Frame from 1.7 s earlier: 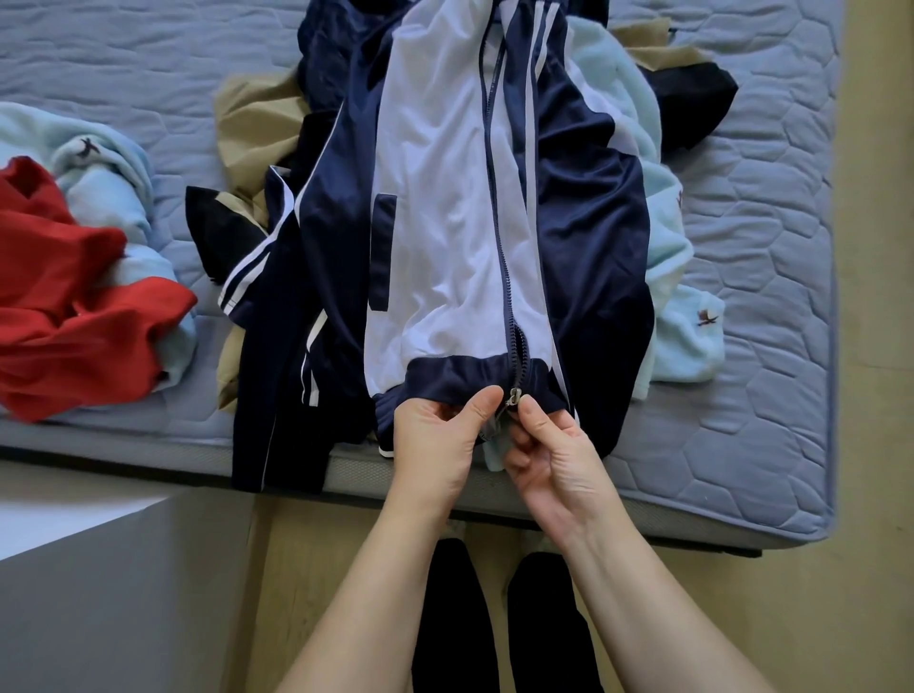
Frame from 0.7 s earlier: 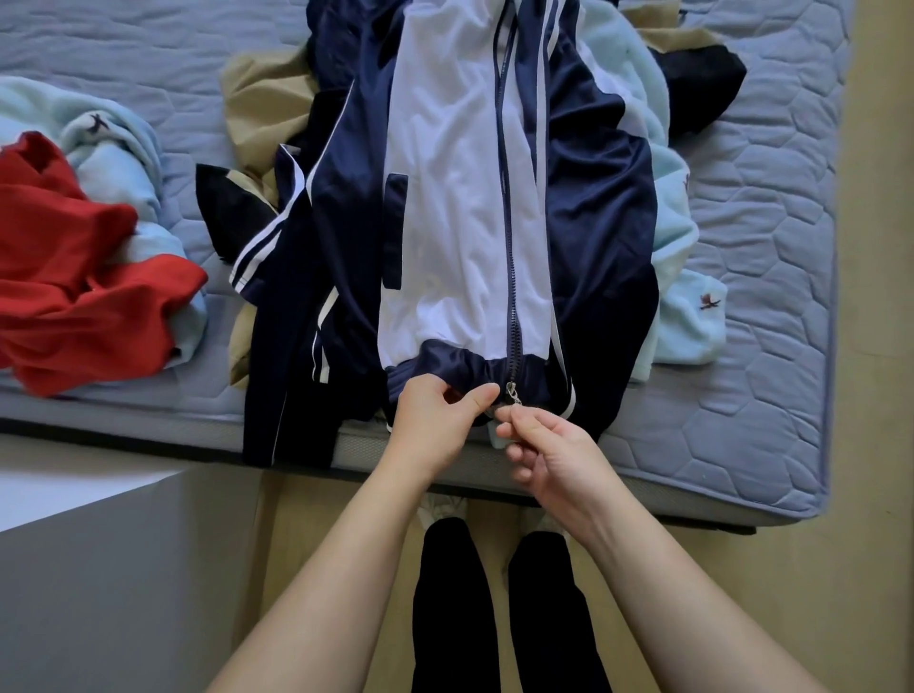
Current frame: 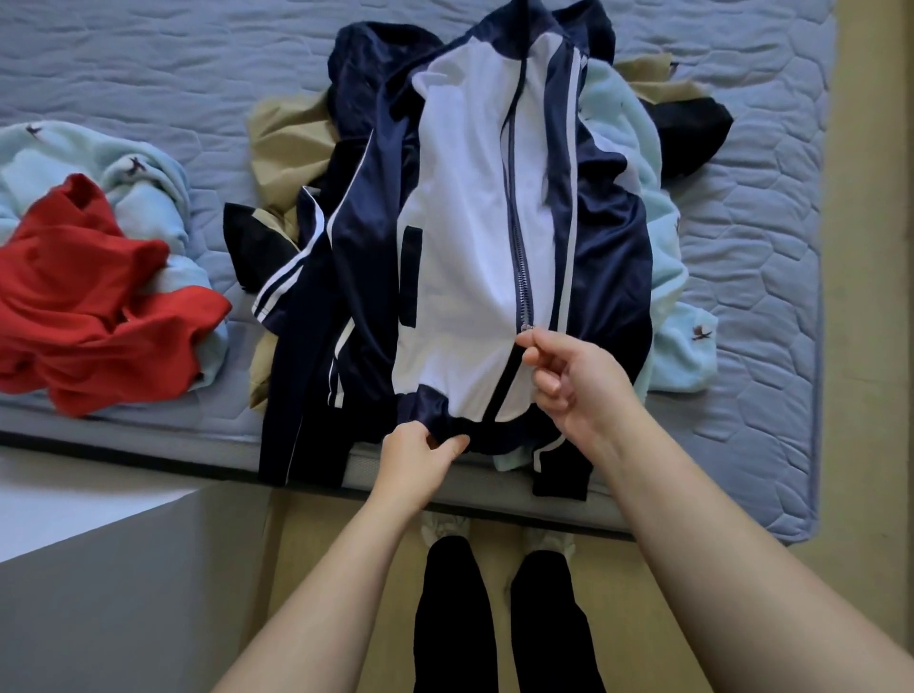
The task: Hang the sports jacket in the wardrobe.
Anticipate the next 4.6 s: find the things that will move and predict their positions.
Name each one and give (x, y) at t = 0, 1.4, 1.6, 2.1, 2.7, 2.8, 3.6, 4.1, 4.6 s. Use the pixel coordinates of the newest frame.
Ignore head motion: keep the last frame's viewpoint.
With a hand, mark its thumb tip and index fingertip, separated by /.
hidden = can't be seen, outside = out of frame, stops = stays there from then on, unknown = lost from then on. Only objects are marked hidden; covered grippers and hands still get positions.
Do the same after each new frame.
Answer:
navy and white sports jacket: (486, 243) (501, 242) (501, 241) (503, 259) (499, 287) (509, 272) (525, 248) (505, 276) (566, 360)
left hand: (464, 431)/(431, 455) (490, 374)/(478, 386) (506, 381)/(487, 389) (501, 375)/(474, 391) (466, 384)/(453, 392) (461, 357)/(465, 346) (559, 31)/(555, 94) (451, 19)/(484, 38) (580, 330)/(545, 318)
right hand: (530, 336)/(515, 343) (567, 258)/(550, 260) (558, 267)/(539, 272) (567, 231)/(547, 234) (583, 205)/(564, 210) (583, 208)/(564, 212) (517, 332)/(509, 339) (554, 324)/(537, 327) (730, 188)/(740, 204)

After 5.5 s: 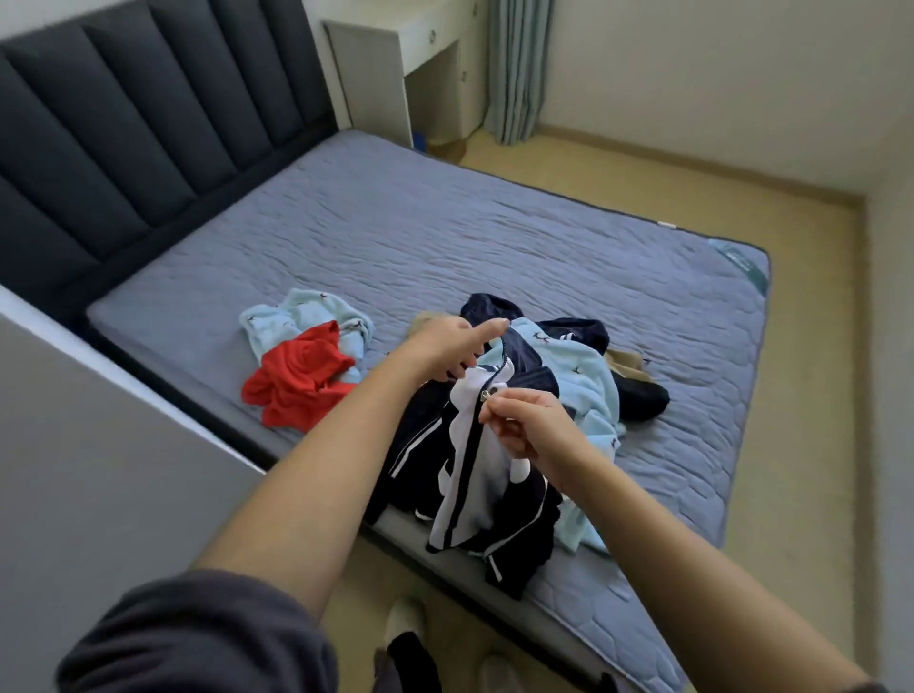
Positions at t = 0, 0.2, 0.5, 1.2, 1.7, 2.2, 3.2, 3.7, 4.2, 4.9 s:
navy and white sports jacket: (478, 464) (465, 511) (376, 599) hidden hidden hidden hidden hidden hidden hidden
left hand: (503, 325)/(484, 354) (443, 388)/(446, 388) (247, 490)/(267, 473) unknown
right hand: (489, 405)/(483, 421) (451, 432)/(448, 456) (320, 534)/(325, 573) unknown

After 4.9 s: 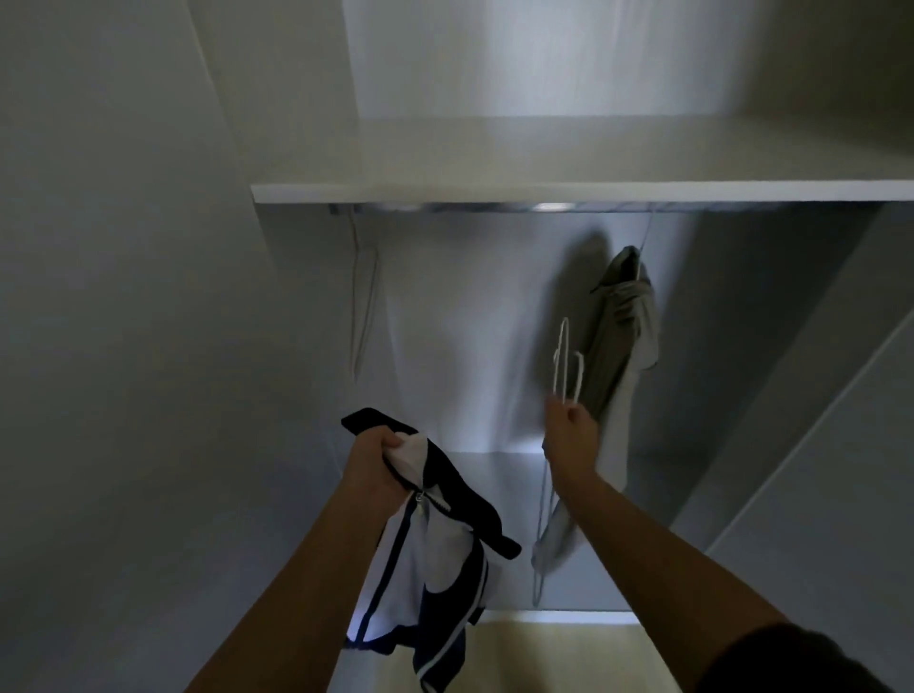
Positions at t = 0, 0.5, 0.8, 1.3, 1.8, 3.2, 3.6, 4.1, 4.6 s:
navy and white sports jacket: (426, 550) (460, 571) (469, 571) (469, 584) (453, 565) (533, 553) (555, 558) (572, 510) (580, 485)
white wire hanger: (554, 436) (562, 389) (555, 410) (543, 452) (510, 504) (589, 529) (569, 458) (587, 407) (595, 391)
left hand: (398, 446)/(403, 441) (433, 430)/(456, 433) (443, 428)/(463, 441) (435, 429)/(446, 437) (389, 363)/(405, 368) (449, 386)/(437, 412) (502, 387)/(501, 407) (478, 401)/(473, 396) (516, 370)/(514, 383)
right hand: (553, 399)/(546, 416) (595, 373)/(581, 407) (595, 392)/(583, 428) (581, 438)/(570, 478) (542, 506)/(548, 567) (590, 525)/(617, 562) (550, 447)/(564, 476) (566, 403)/(553, 416) (577, 395)/(575, 413)

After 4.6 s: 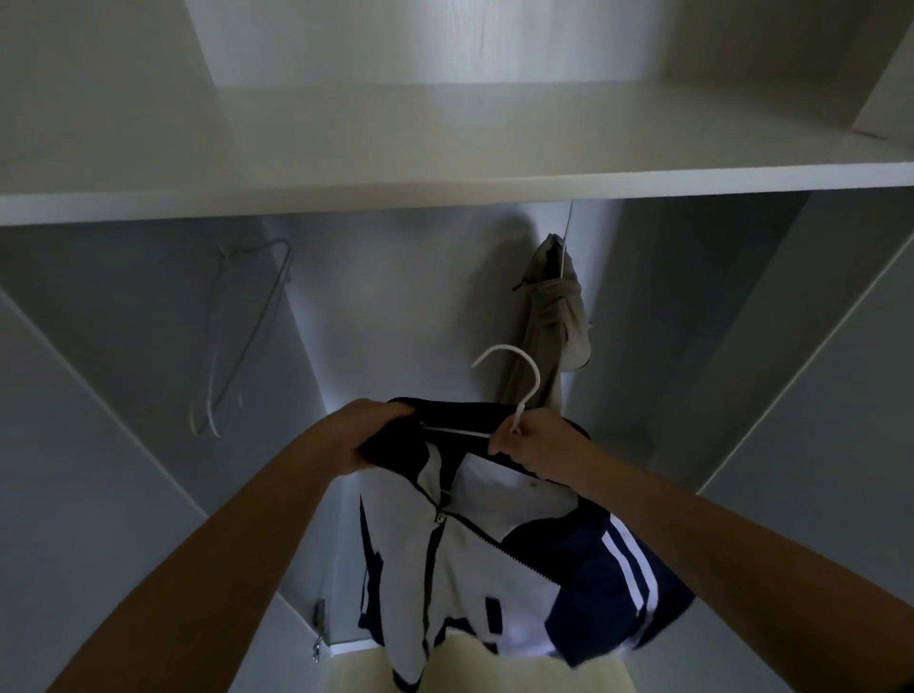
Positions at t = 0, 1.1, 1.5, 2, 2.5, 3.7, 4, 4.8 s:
navy and white sports jacket: (500, 550) (475, 371) (473, 374) (504, 371) (485, 370) (489, 371) (481, 365) (479, 360)
white wire hanger: (511, 432) (468, 239) (472, 259) (480, 254) stops
left hand: (418, 409)/(418, 424) (386, 245)/(384, 268) (407, 270)/(397, 287) (409, 289)/(408, 297) (400, 293)/(409, 295) (443, 390)/(435, 391) (445, 393)/(443, 400) (367, 315)/(371, 315)
right hand: (492, 435)/(491, 457) (457, 231)/(459, 257) (460, 249)/(465, 271) (465, 368)/(465, 367) (450, 343)/(441, 349) (470, 297)/(460, 309) (463, 260)/(473, 246) (474, 235)/(479, 253)

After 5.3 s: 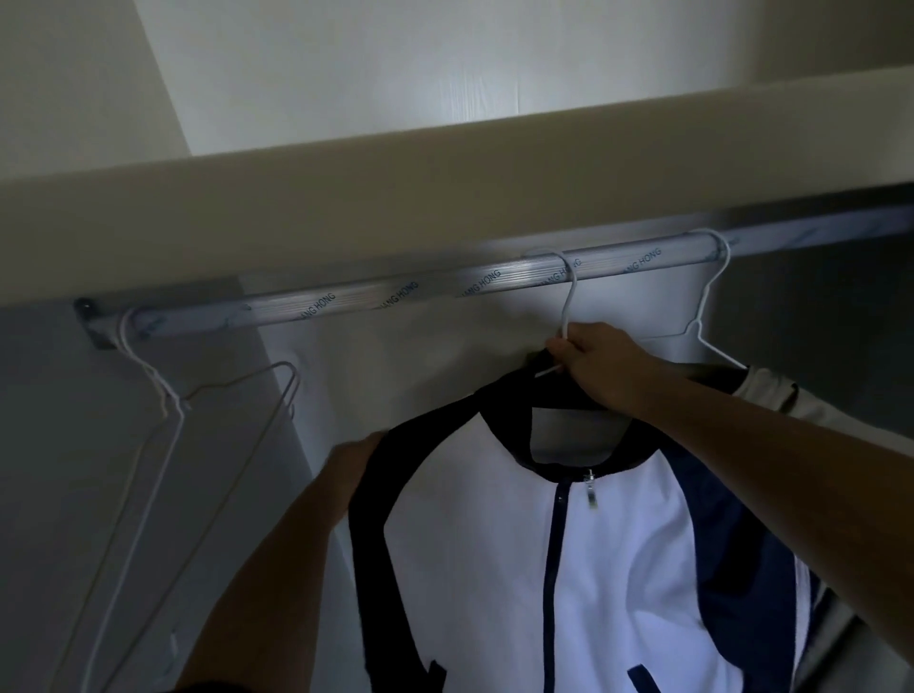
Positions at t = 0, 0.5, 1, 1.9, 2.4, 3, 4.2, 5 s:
navy and white sports jacket: (571, 550) (559, 568) (613, 557) (595, 561) (613, 557) (644, 564) (651, 601) (668, 553)
white wire hanger: (563, 350) (559, 347) (570, 344) (563, 349) (573, 357) (582, 360) (590, 363) (625, 312)
khaki jacket on a hanger: (850, 629) (850, 629) (850, 629) (850, 629) (850, 629) (850, 629) (850, 629) (815, 541)
left hand: (387, 445)/(394, 450) (369, 420)/(370, 425) (460, 401)/(449, 416) (392, 417)/(394, 412) (523, 391)/(513, 368) (516, 374)/(515, 394) (575, 397)/(574, 413) (622, 371)/(632, 350)
right hand: (547, 332)/(554, 357) (543, 337)/(552, 361) (555, 335)/(562, 357) (548, 335)/(558, 356) (615, 356)/(599, 333) (735, 411)/(736, 420) (654, 497)/(674, 522) (798, 390)/(780, 402)

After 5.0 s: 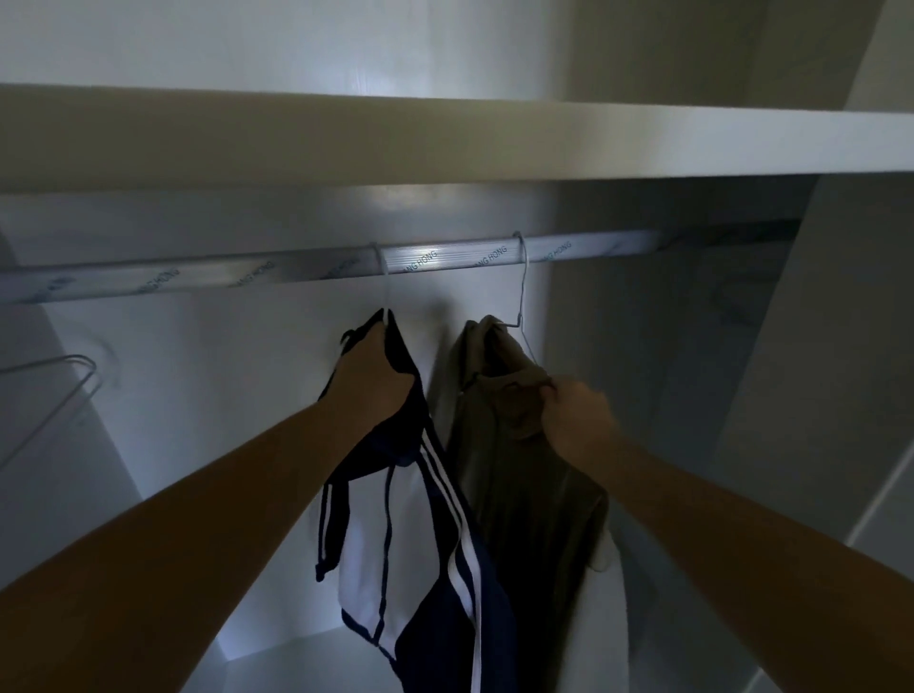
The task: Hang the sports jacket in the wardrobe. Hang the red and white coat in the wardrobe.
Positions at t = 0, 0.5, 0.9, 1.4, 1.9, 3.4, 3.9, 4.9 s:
navy and white sports jacket: (414, 529) (483, 526) (487, 524) (457, 575) (395, 656) hidden hidden hidden
white wire hanger: (386, 307) (437, 302) (435, 301) (431, 309) (400, 329) hidden hidden hidden
khaki jacket on a hanger: (543, 507) (597, 503) (613, 507) (616, 557) (613, 601) hidden hidden hidden
left hand: (406, 363)/(413, 344) (456, 362)/(443, 333) (452, 357)/(432, 319) (463, 416)/(405, 328) outside unknown
right hand: (548, 381)/(543, 391) (580, 379)/(572, 392) (585, 382)/(581, 397) (626, 487)/(617, 437) outside unknown

